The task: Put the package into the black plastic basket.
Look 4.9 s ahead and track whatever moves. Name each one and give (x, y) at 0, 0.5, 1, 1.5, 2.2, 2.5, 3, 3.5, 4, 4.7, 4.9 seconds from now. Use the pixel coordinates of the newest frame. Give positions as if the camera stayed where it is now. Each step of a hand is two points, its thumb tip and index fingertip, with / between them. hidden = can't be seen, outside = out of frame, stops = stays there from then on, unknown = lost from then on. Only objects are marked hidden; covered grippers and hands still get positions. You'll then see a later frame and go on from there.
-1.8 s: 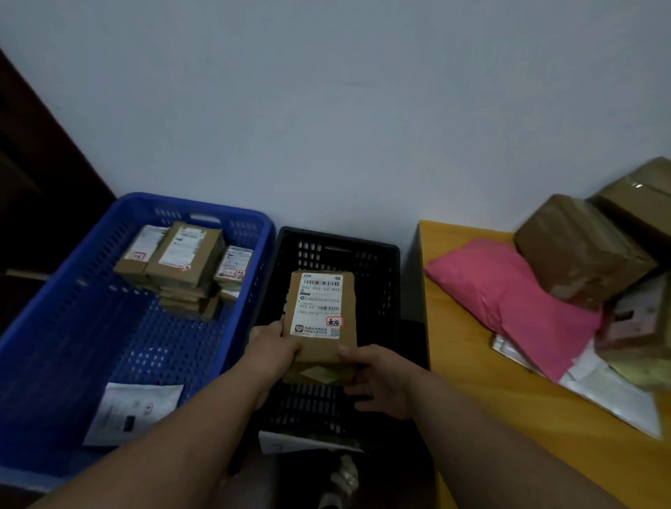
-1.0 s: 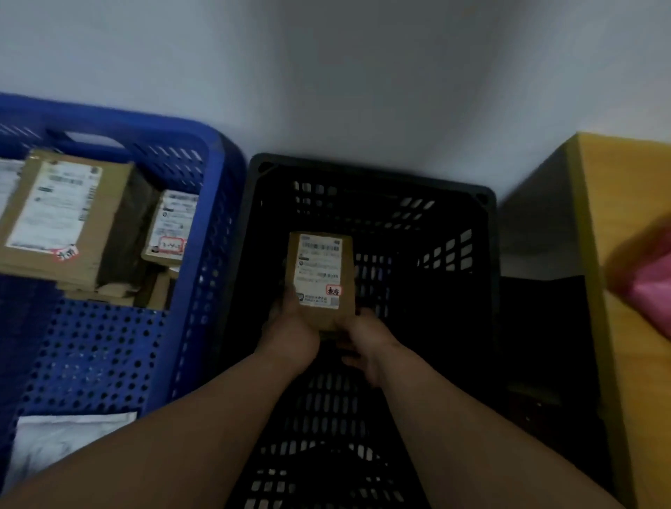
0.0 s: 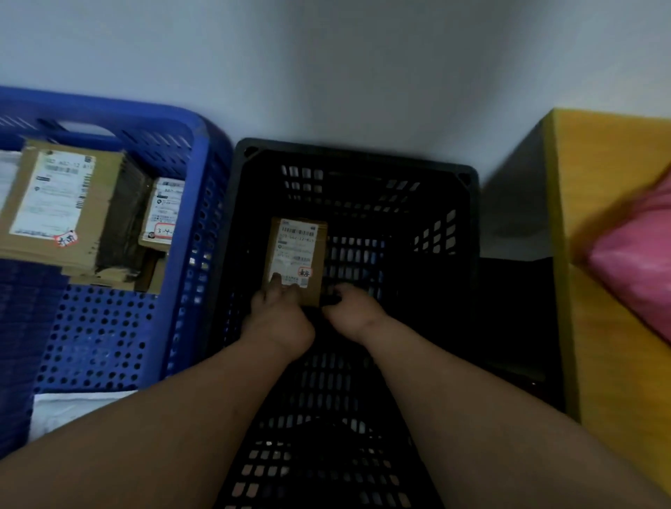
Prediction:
left hand: (301, 318)/(293, 279) (355, 379)/(320, 297) outside unknown
right hand: (326, 305)/(327, 293) (416, 379)/(428, 319) outside unknown

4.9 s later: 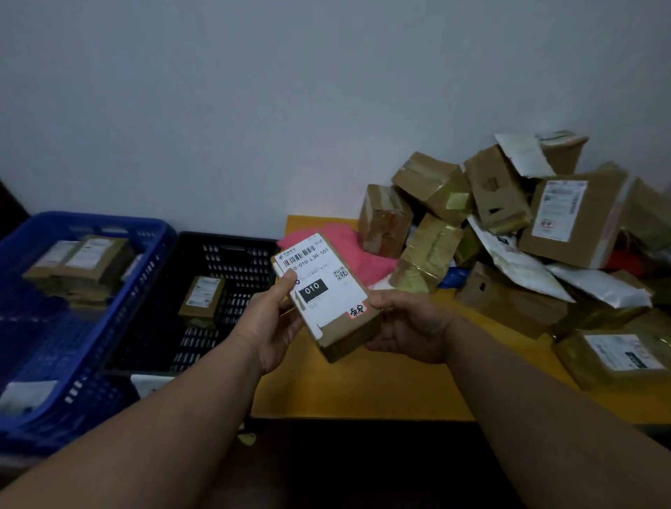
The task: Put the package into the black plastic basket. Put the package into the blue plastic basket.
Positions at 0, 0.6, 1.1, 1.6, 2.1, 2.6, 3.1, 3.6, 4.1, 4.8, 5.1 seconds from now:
small cardboard box with 010 label: (326, 295) (259, 267) (215, 275) (201, 287) (201, 281) stops
left hand: (297, 274)/(309, 279) (240, 258)/(243, 252) (180, 271)/(184, 274) (176, 275)/(179, 276) (188, 290)/(178, 275) (191, 296)/(189, 282) (196, 287)/(193, 271) (199, 264)/(196, 248) (238, 263)/(235, 239) (406, 285)/(396, 265) (418, 275)/(408, 261)
right hand: (366, 308)/(352, 303) (279, 274)/(273, 275) (217, 267)/(223, 276) (198, 285)/(200, 290) (196, 292)/(201, 291) (187, 288)/(198, 284) (198, 271)/(206, 271) (221, 262)/(236, 255) (293, 278)/(302, 268) (478, 301)/(480, 290) (455, 280)/(465, 276)

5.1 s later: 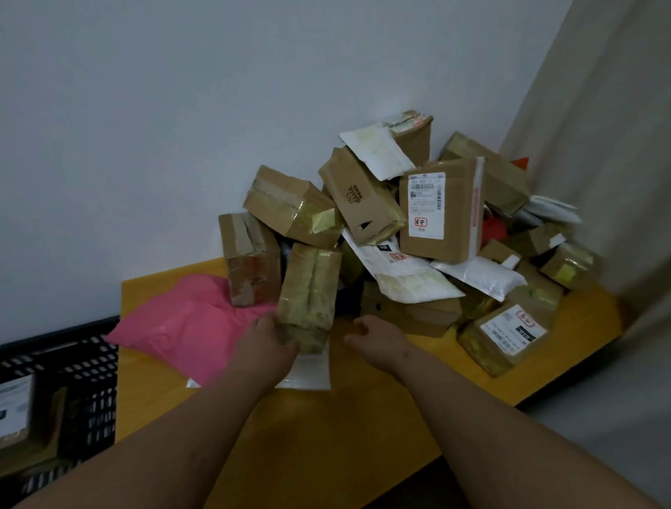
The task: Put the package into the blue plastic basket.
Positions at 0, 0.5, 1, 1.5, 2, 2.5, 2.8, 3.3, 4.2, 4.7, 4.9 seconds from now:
long yellow-taped box marked 3-2-8: (308, 297) (321, 302) (320, 365) (304, 394) (165, 433) (88, 428) (79, 425) (75, 432) outside outside outside
left hand: (299, 342)/(285, 320) (305, 321)/(298, 319) (301, 402)/(302, 378) (290, 468)/(278, 439) outside/(63, 490) outside outside outside outside outside outside
right hand: (344, 332)/(355, 315) (326, 321)/(336, 316) (367, 400)/(360, 385) (309, 458)/(328, 403) outside/(129, 497) outside/(85, 440) (21, 493)/(52, 453) (37, 475)/(65, 455) outside outside outside

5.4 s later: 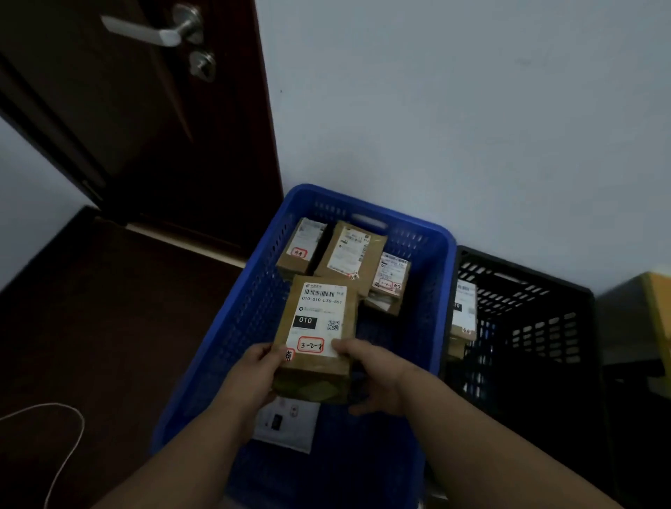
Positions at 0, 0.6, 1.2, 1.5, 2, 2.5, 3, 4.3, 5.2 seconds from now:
long yellow-taped box marked 3-2-8: (317, 336) (349, 275) (356, 241) (357, 240) (363, 244) stops
left hand: (284, 344)/(284, 346) (320, 281)/(318, 278) (333, 253)/(328, 239) (335, 258)/(328, 236) (343, 274)/(336, 251) (426, 352)/(415, 315) outside outside outside
right hand: (331, 346)/(336, 349) (360, 288)/(358, 289) (365, 265)/(374, 245) (367, 269)/(376, 247) (385, 289)/(387, 270) (485, 375)/(480, 353) outside outside outside

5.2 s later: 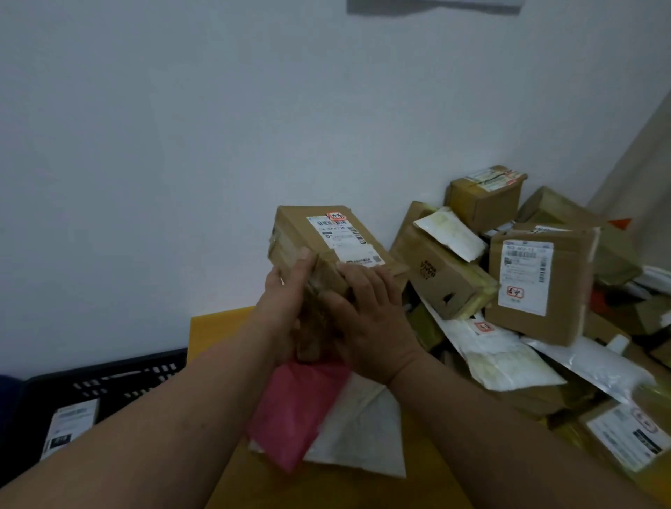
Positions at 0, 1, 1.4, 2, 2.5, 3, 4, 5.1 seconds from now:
large brown box with yellow tape patch: (333, 255) (270, 342) (195, 419) outside outside outside outside outside
left hand: (309, 248)/(298, 263) (256, 354)/(241, 335) (167, 391)/(188, 386) outside outside outside outside outside
right hand: (321, 326)/(322, 288) (316, 342)/(313, 325) (249, 394)/(254, 376) outside outside outside outside outside

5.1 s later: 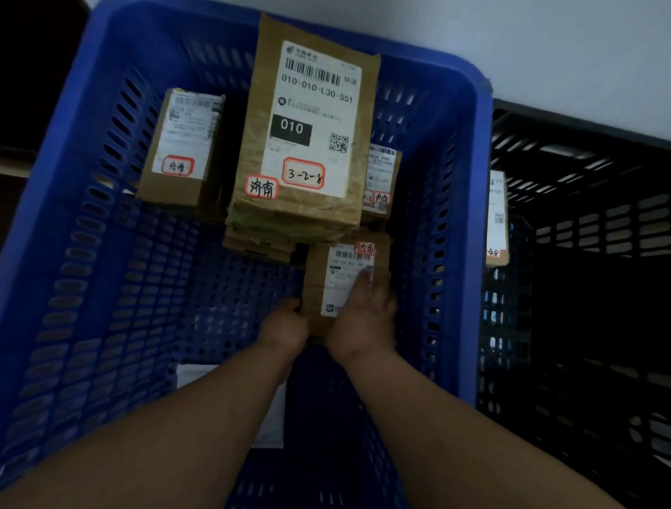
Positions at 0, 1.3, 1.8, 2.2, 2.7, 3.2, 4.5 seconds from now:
long yellow-taped box marked 3-2-8: (307, 131) (301, 120) (255, 99) (237, 93) (278, 102) (280, 96) hidden
large brown box with yellow tape patch: (344, 281) (342, 305) stops
left hand: (302, 316)/(306, 309) (252, 151)/(228, 148) (198, 118)/(233, 165) (179, 139)/(195, 149) (202, 134)/(170, 134) (236, 144)/(176, 142) unknown
right hand: (331, 327)/(365, 267) (315, 185)/(345, 170) (250, 154)/(290, 175) (235, 146)/(295, 163) (282, 157)/(317, 156) (316, 176)/(374, 177) unknown

